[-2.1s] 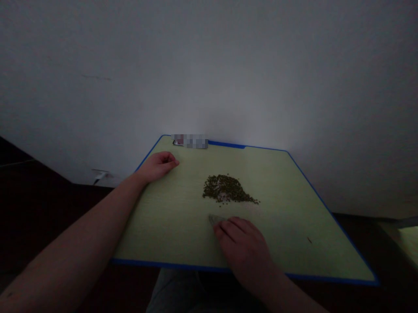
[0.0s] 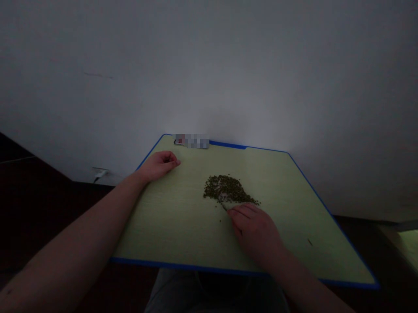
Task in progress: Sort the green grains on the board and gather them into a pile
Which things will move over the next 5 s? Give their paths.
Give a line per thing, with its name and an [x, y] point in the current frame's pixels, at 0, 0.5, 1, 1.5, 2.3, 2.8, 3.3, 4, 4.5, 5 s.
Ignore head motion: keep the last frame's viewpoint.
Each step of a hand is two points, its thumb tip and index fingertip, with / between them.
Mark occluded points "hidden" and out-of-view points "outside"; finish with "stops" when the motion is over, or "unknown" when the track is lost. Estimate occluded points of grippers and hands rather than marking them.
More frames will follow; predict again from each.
clear plastic protractor: [227, 210] [226, 209] [225, 208] [224, 207] [217, 210] [207, 213] [215, 235] [228, 234] [241, 250] [240, 240]
small batch of green grains: hidden [220, 211] [219, 211] [220, 211] [217, 216] [215, 222] [221, 243] [227, 259] stops
right hand: [234, 219]/[226, 214] [233, 219]/[225, 213] [233, 218]/[225, 212] [233, 216]/[224, 211] [224, 215]/[214, 215] [213, 208]/[204, 208] [220, 228]/[209, 228] [235, 231]/[227, 232] [250, 246]/[240, 245] [250, 238]/[240, 236]

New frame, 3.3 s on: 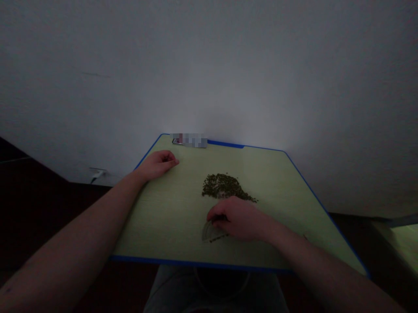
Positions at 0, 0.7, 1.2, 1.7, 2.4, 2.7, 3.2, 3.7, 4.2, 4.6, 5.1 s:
clear plastic protractor: [214, 231] [226, 230] [239, 245] [238, 235] [224, 251] [226, 254] [220, 252] [227, 254] [230, 256] [224, 229] [210, 207]
small batch of green grains: [219, 238] [225, 254] [225, 254] [226, 257] [227, 264] [226, 265] hidden hidden hidden hidden hidden
right hand: [218, 224]/[207, 224] [233, 227]/[225, 228] [247, 241]/[238, 241] [247, 233]/[238, 232] [232, 246]/[222, 244] [236, 250]/[228, 250] [228, 248]/[217, 245] [235, 250]/[225, 247] [238, 252]/[227, 247] [231, 237]/[221, 229] [209, 221]/[204, 216]

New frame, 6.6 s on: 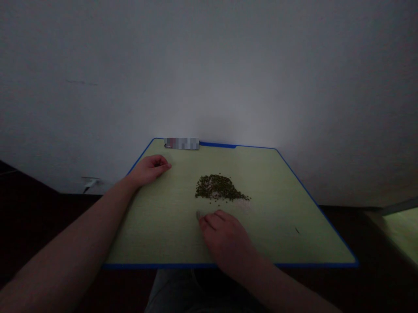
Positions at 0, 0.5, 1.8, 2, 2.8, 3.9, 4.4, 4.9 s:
clear plastic protractor: [204, 217] [231, 210] [219, 208] [219, 206] [218, 202] [221, 233] [181, 236] [196, 251]
right hand: [206, 233]/[198, 222] [237, 224]/[229, 215] [224, 214]/[216, 212] [222, 209]/[216, 208] [221, 204]/[214, 202] [229, 226]/[225, 222] [183, 227]/[174, 229] [193, 241]/[184, 247]

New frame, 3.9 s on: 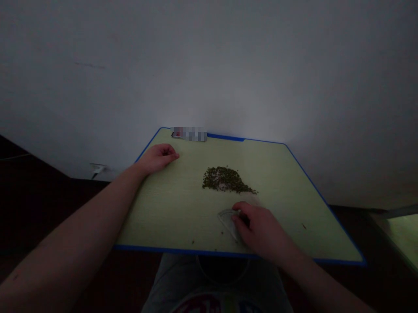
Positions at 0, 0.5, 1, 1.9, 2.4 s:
clear plastic protractor: [229, 223] [190, 223] [204, 238] [235, 241] [229, 242]
right hand: [237, 217]/[233, 213] [192, 215]/[183, 216] [202, 228]/[192, 234] [241, 232]/[232, 234] [235, 232]/[226, 235]

